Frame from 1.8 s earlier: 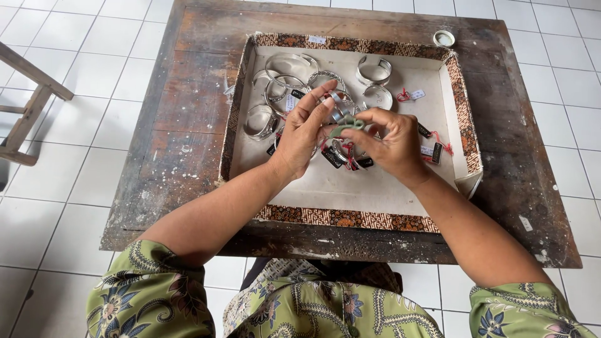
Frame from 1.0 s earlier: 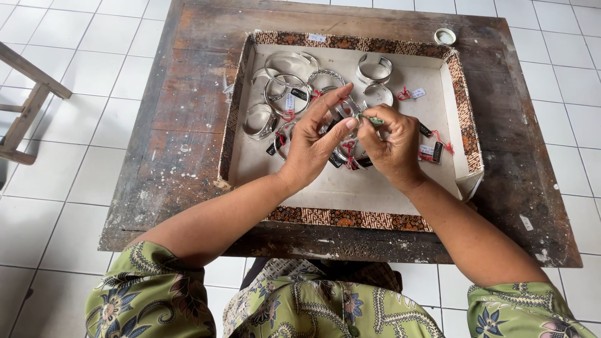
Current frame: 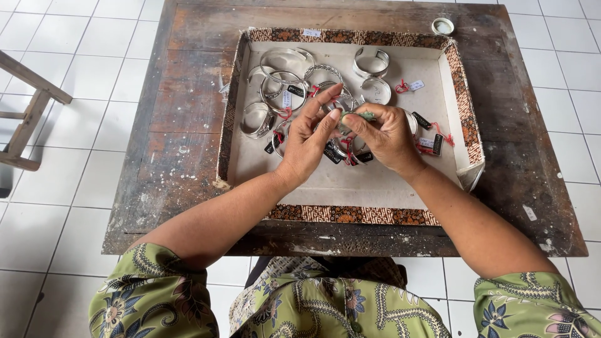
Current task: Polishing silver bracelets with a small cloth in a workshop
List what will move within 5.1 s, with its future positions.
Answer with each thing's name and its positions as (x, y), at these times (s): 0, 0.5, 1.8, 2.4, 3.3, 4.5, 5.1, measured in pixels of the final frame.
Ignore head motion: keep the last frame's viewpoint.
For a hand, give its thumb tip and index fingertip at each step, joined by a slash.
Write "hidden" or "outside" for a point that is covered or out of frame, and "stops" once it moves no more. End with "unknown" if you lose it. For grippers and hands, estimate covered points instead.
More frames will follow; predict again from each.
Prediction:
silver slotted cuff bracelet: (336, 110) (340, 113) (338, 106) (338, 104) (355, 114) (362, 124) (345, 128)
small green polishing cloth: (359, 116) (358, 117) (340, 129) (348, 126) (365, 108) (358, 101) (342, 102)
left hand: (335, 111)/(336, 84) (337, 113)/(342, 87) (332, 104)/(335, 79) (329, 98)/(334, 83) (356, 123)/(359, 122) (361, 137)/(365, 140) (349, 126)/(356, 133)
right hand: (345, 115)/(348, 127) (342, 123)/(358, 115) (342, 126)/(344, 131) (344, 124)/(345, 113) (371, 104)/(357, 97) (372, 104)/(354, 89) (354, 121)/(334, 105)

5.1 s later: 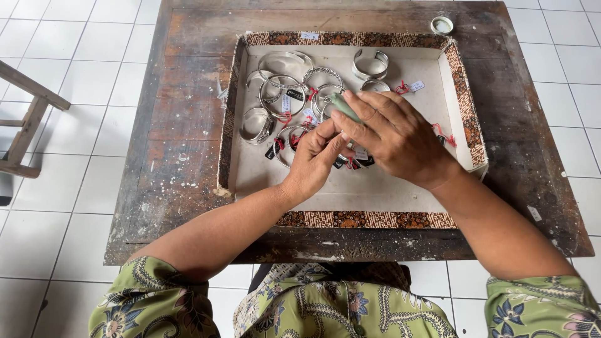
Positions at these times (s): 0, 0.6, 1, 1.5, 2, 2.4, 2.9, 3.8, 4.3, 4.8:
silver slotted cuff bracelet: (347, 133) (362, 131) (370, 126) (360, 139) (363, 133) (373, 131) (360, 142) (372, 121) (358, 135) (373, 124)
small green polishing cloth: (345, 108) (355, 112) (351, 111) (346, 108) (350, 109) (352, 115) (346, 116) (365, 103) (348, 112) (361, 107)
left hand: (352, 131)/(359, 137) (363, 144)/(360, 150) (367, 144)/(367, 149) (364, 140)/(367, 148) (366, 146)/(362, 152) (373, 152)/(365, 157) (362, 139)/(365, 149) (367, 141)/(369, 145) (363, 140)/(364, 143) (370, 147)/(367, 149)
right hand: (357, 127)/(337, 111) (372, 111)/(352, 102) (365, 108)/(355, 101) (365, 122)/(352, 112) (368, 117)/(355, 104) (359, 113)/(352, 106) (363, 127)/(349, 120) (376, 102)/(362, 95) (367, 119)/(353, 112) (370, 105)/(359, 98)

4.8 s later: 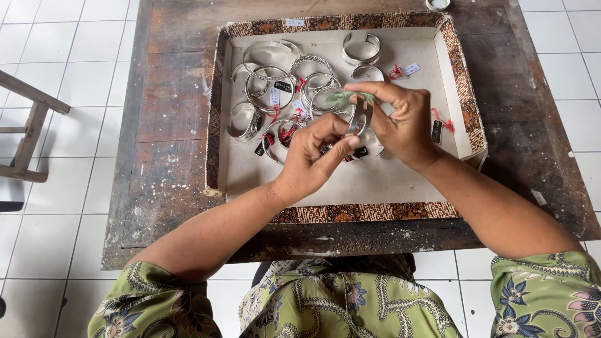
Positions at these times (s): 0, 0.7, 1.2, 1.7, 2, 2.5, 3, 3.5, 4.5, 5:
silver slotted cuff bracelet: (360, 115) (352, 117) (362, 114) (348, 126) (354, 121) (365, 112) (333, 104) (317, 94) (317, 86) (322, 87)
small green polishing cloth: (347, 98) (345, 97) (348, 95) (337, 102) (346, 105) (352, 95) (352, 102) (347, 99) (333, 96) (332, 103)
left hand: (358, 140)/(355, 142) (355, 139)/(349, 137) (356, 142)/(353, 139) (347, 130)/(345, 131) (357, 143)/(349, 139) (357, 141)/(354, 136) (326, 103)/(334, 96) (298, 88)/(311, 85) (305, 80)/(320, 70) (310, 82)/(318, 64)
right hand: (356, 95)/(344, 88) (358, 101)/(343, 88) (355, 95)/(347, 86) (355, 108)/(341, 98) (359, 103)/(345, 96) (357, 93)/(350, 87) (348, 107)/(340, 95) (352, 118)/(339, 107) (328, 99)/(336, 82) (332, 107)/(326, 90)

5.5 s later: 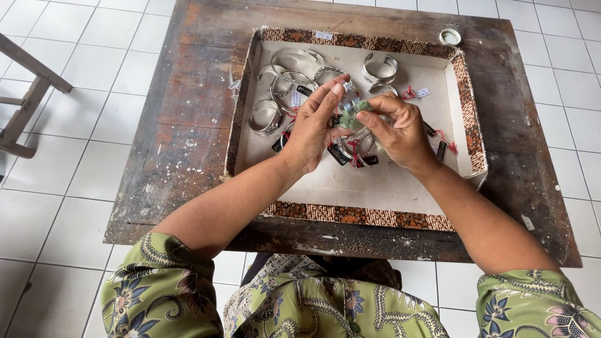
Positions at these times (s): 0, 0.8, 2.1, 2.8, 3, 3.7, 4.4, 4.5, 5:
small green polishing cloth: (353, 114) (361, 119) (359, 118) (355, 128) (357, 129) (359, 122) stops
left hand: (337, 88)/(344, 78) (344, 97)/(352, 84) (348, 103)/(350, 86) (354, 109)/(352, 87) (352, 110)/(352, 92) (349, 103)/(353, 86) (352, 109)/(348, 89) stops
right hand: (357, 113)/(355, 114) (360, 119)/(361, 129) (354, 114)/(354, 128) (358, 121)/(358, 130) (364, 119)/(364, 130) (370, 115)/(363, 126) (371, 123)/(369, 120) stops

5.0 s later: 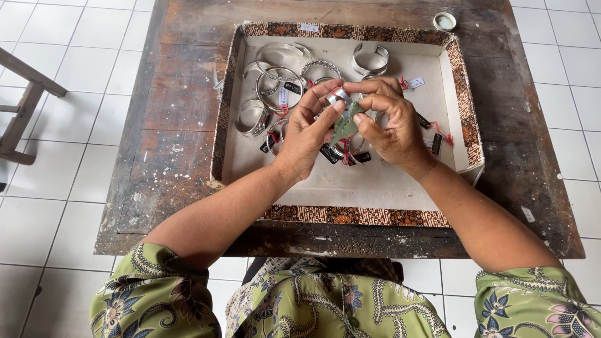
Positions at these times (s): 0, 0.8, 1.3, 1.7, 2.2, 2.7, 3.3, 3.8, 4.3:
silver slotted cuff bracelet: (340, 100) (343, 97) (348, 103) (340, 100) (349, 102) (359, 109) stops
small green polishing cloth: (347, 122) (351, 121) (363, 119) (344, 117) (363, 117) (367, 98) (360, 83) (352, 90) (350, 92)
left hand: (341, 104)/(338, 83) (344, 103)/(338, 75) (355, 116)/(348, 84) (325, 90)/(337, 78) (350, 104)/(345, 94) (354, 110)/(355, 117) (356, 123)/(358, 125) (358, 126)/(364, 124) (361, 130)/(363, 131)
right hand: (358, 118)/(353, 119) (361, 124)/(363, 120) (361, 118)/(361, 119) (352, 117)/(349, 122) (365, 102)/(366, 115) (363, 82)/(366, 106) (380, 93)/(366, 91) (373, 92)/(356, 80) (373, 93)/(354, 82)

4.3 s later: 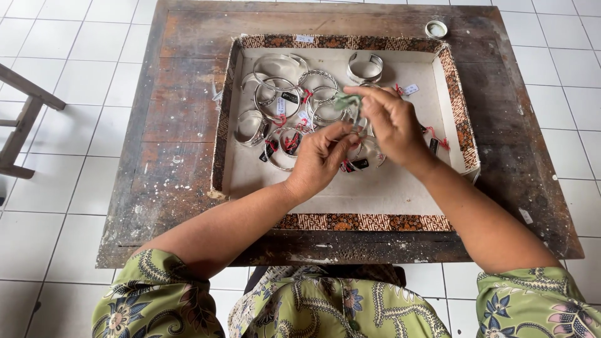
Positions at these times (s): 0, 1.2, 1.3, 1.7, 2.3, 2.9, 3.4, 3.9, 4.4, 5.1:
silver slotted cuff bracelet: (358, 117) (356, 125) (348, 122) (351, 121) (357, 119) (364, 117) (343, 102) (352, 124) (365, 118) (364, 118)
small green polishing cloth: (346, 101) (349, 99) (347, 101) (349, 96) (337, 106) (361, 105) (330, 106) (346, 97) (357, 103) (334, 103)
left hand: (358, 138)/(360, 138) (353, 134)/(360, 133) (348, 130)/(357, 126) (349, 130)/(355, 127) (337, 124)/(340, 126) (361, 146)/(367, 142) (338, 121)/(346, 118) (349, 128)/(355, 127) (359, 140)/(362, 133) (338, 122)/(342, 123)
right hand: (368, 101)/(349, 91) (363, 111)/(345, 85) (356, 119)/(341, 91) (357, 116)/(346, 83) (336, 136)/(335, 92) (361, 132)/(351, 98) (336, 135)/(326, 104) (347, 131)/(347, 84) (355, 147)/(352, 94) (349, 127)/(335, 91)

